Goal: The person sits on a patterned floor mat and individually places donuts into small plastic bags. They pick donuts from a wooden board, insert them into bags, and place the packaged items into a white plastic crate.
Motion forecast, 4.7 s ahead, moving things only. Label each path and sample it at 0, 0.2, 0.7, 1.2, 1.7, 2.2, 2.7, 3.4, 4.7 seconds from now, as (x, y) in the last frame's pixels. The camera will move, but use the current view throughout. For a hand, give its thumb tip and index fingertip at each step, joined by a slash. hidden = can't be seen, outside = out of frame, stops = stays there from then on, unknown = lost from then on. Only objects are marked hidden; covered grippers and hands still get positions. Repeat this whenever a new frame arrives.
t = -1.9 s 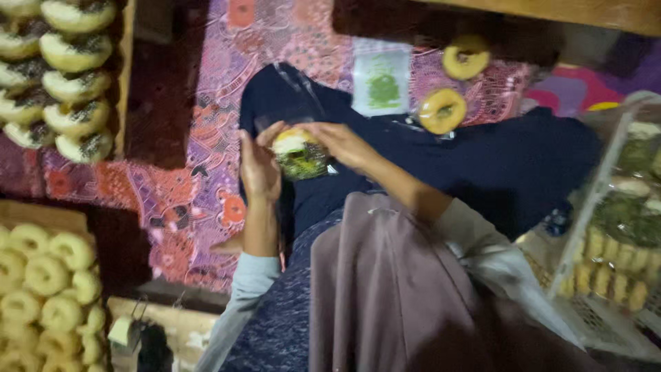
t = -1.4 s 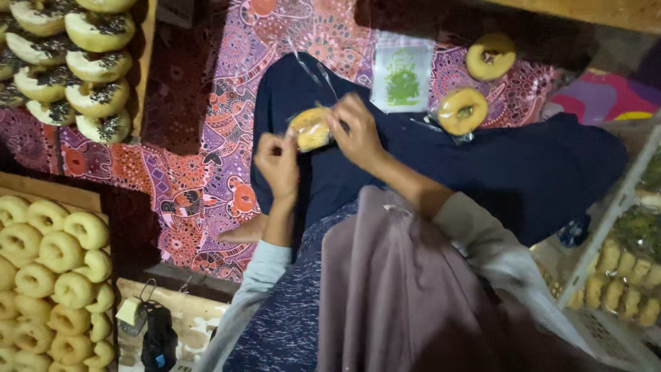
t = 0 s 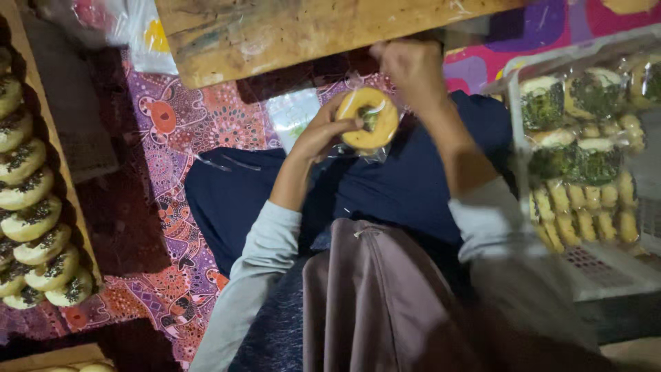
bagged topped donut: (368, 118) (343, 96) (359, 114) (369, 125) (373, 94) (577, 216) (545, 194) stops
bagged topped donut: (358, 135) (358, 135) (367, 128) (377, 121) (386, 115) (485, 173) (571, 224) (576, 219) (576, 219)
left hand: (363, 121)/(365, 93) (349, 108)/(330, 74) (413, 101)/(402, 80) (373, 124)/(361, 113) (383, 130)/(365, 94) (460, 158)/(466, 142) (402, 141)/(405, 127) (305, 100)/(303, 87) (298, 112)/(285, 102)
right hand: (378, 54)/(382, 54) (404, 56)/(433, 21) outside (639, 150)/(640, 149) (526, 145)/(487, 135) (601, 235)/(601, 217) (572, 203)/(590, 200) (632, 149)/(623, 139) (299, 88)/(301, 87)

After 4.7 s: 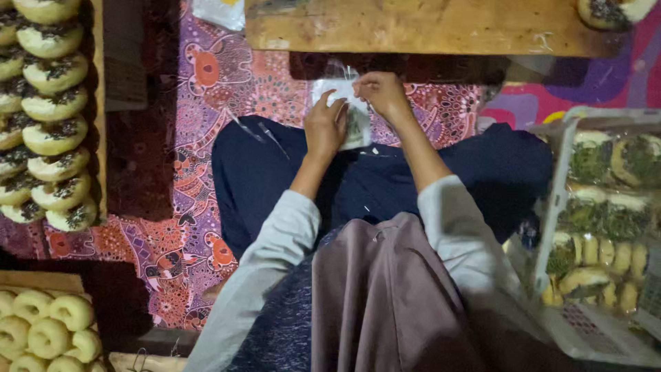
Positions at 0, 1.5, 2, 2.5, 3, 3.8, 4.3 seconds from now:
chocolate sprinkle and cream donut: (611, 10) outside (403, 64) (297, 70) (282, 182) (289, 189) (282, 180)
clear plastic bag with green logo: (343, 91) (389, 41) (382, 36) (298, 56) (286, 174) (291, 187) (284, 178)
left hand: (346, 112)/(337, 99) (358, 10)/(389, 7) (328, 33)/(357, 4) (345, 125)/(333, 108) (253, 188)/(255, 180) (272, 181)/(274, 173) (265, 170)/(270, 162)
right hand: (354, 88)/(355, 87) (566, 27)/outside (396, 95)/(431, 44) (318, 97)/(307, 61) (296, 165)/(296, 161) (268, 162)/(250, 145) (267, 174)/(242, 156)

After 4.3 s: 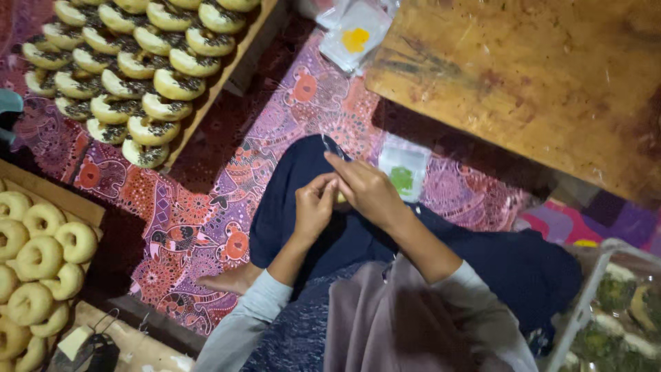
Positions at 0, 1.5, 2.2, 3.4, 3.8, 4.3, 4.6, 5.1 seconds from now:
chocolate sprinkle and cream donut: (341, 195) (459, 188) stops
chocolate sprinkle and cream donut: outside outside outside outside (608, 144) (488, 114) (474, 106) (370, 175)
clear plastic bag with green logo: (341, 195) (459, 188) stops
clear plastic bag with green logo: hidden hidden (414, 165) (479, 107) (458, 90) (477, 93) (469, 99) (368, 175)
left hand: (334, 180)/(339, 176) (327, 205)/(326, 211) (407, 171)/(412, 161) (464, 73)/(485, 80) (443, 77)/(471, 78) (457, 105)/(487, 101) (469, 149)/(448, 126) (350, 176)/(354, 169)
right hand: (341, 182)/(333, 158) (382, 190)/(390, 182) (430, 158)/(443, 149) (632, 155)/outside (564, 170)/(612, 141) (476, 141)/(520, 106) (460, 140)/(500, 103) (376, 186)/(378, 167)

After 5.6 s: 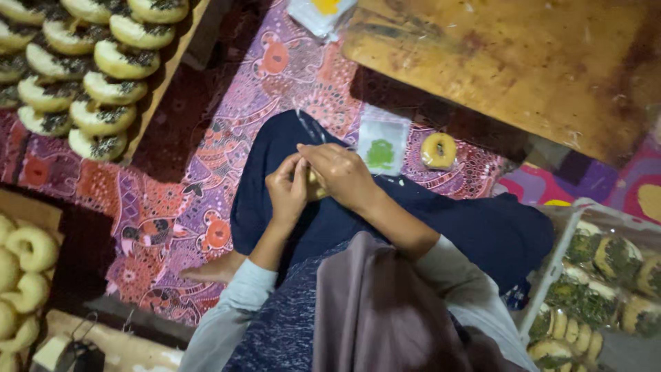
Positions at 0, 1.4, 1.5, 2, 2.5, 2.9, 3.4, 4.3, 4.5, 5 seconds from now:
chocolate sprinkle and cream donut: (439, 151) (439, 151) (439, 151) (439, 151) (439, 151) (508, 256) (590, 367) outside stops
chocolate sprinkle and cream donut: (314, 182) (290, 129) (300, 144) (350, 162) (420, 169) (458, 137) (451, 145) (473, 179) (488, 201) (504, 254)
clear plastic bag with green logo: (439, 151) (439, 151) (439, 151) (439, 151) (439, 151) (509, 255) (590, 367) outside stops
clear plastic bag with green logo: (314, 182) (291, 129) (300, 145) (351, 163) (420, 170) (459, 137) (452, 145) (474, 180) (488, 201) (505, 254)
left hand: (302, 159)/(306, 154) (255, 166)/(262, 171) (268, 154)/(273, 170) (335, 169)/(332, 174) (422, 178)/(417, 156) (478, 176)/(479, 145) (462, 152)/(463, 130) (474, 145)/(495, 173) (488, 162)/(515, 198) (482, 246)/(485, 253)
right hand: (308, 163)/(301, 148) (315, 142)/(327, 149) (317, 149)/(326, 158) (363, 158)/(362, 156) (479, 172)/(484, 167) (528, 265)/(528, 253) outside (565, 328)/(599, 345) (525, 304)/(524, 299) (495, 273)/(560, 243)

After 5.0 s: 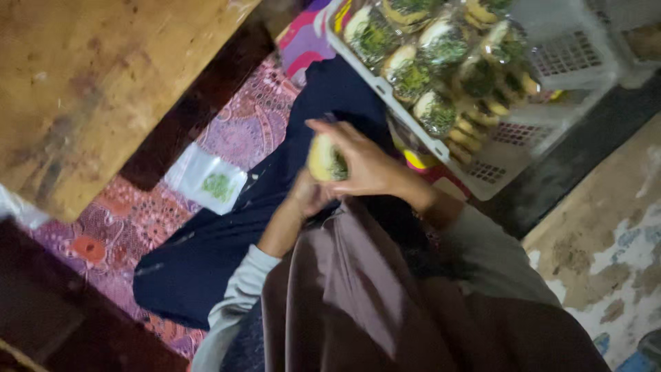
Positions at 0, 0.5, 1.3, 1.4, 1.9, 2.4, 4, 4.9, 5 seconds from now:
chocolate sprinkle and cream donut: (328, 158) (486, 84) (462, 93) stops
clear plastic bag with green logo: (328, 158) (486, 84) (462, 93) stops
left hand: (328, 161)/(339, 158) (294, 152)/(263, 129) (285, 192)/(276, 179) (286, 193)/(277, 182) (281, 194)/(274, 184) (279, 188)/(251, 166) (103, 225)/(100, 225) (149, 238)/(140, 234) (151, 232)/(152, 233)
right hand: (328, 189)/(313, 123) (461, 102)/(472, 90) (448, 39)/(453, 34) (440, 16)/(446, 19) (414, 6)/(425, 6) (333, 74)/(333, 69) (238, 11)/(248, 33) (234, 108)/(239, 101) (241, 103)/(253, 97)

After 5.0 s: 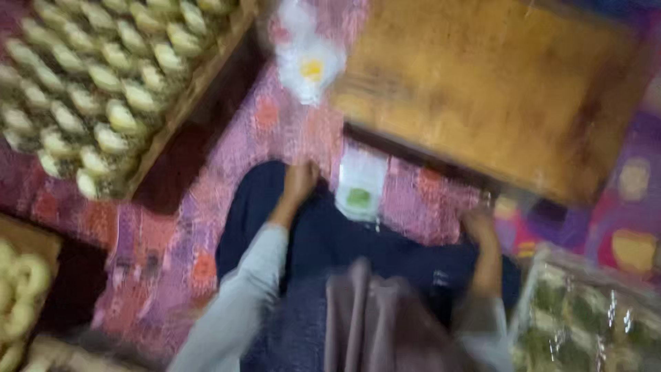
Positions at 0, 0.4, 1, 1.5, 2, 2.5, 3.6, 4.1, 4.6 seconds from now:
stack of green-logo plastic bags: (362, 184) (365, 205) (441, 216) (375, 197) (365, 195) stops
small metal grater: hidden hidden hidden hidden hidden outside hidden (88, 342) (301, 203)
pale block of cheese: hidden outside outside outside outside outside outside (165, 318) (330, 226)
left hand: (315, 166)/(313, 166) (354, 195)/(337, 190) (320, 171)/(323, 171) (373, 196)/(374, 189) (350, 196)/(349, 191) (257, 207)/(250, 195) (54, 353)/(16, 370) (91, 348)/(93, 334) (318, 272)/(334, 252)
right hand: (453, 203)/(457, 208) (371, 211)/(391, 206) (449, 224)/(452, 221) (432, 225)/(411, 214) (369, 205)/(377, 186) (339, 217)/(354, 214) (380, 214)/(386, 216) (361, 211)/(356, 208) (329, 212)/(317, 199)

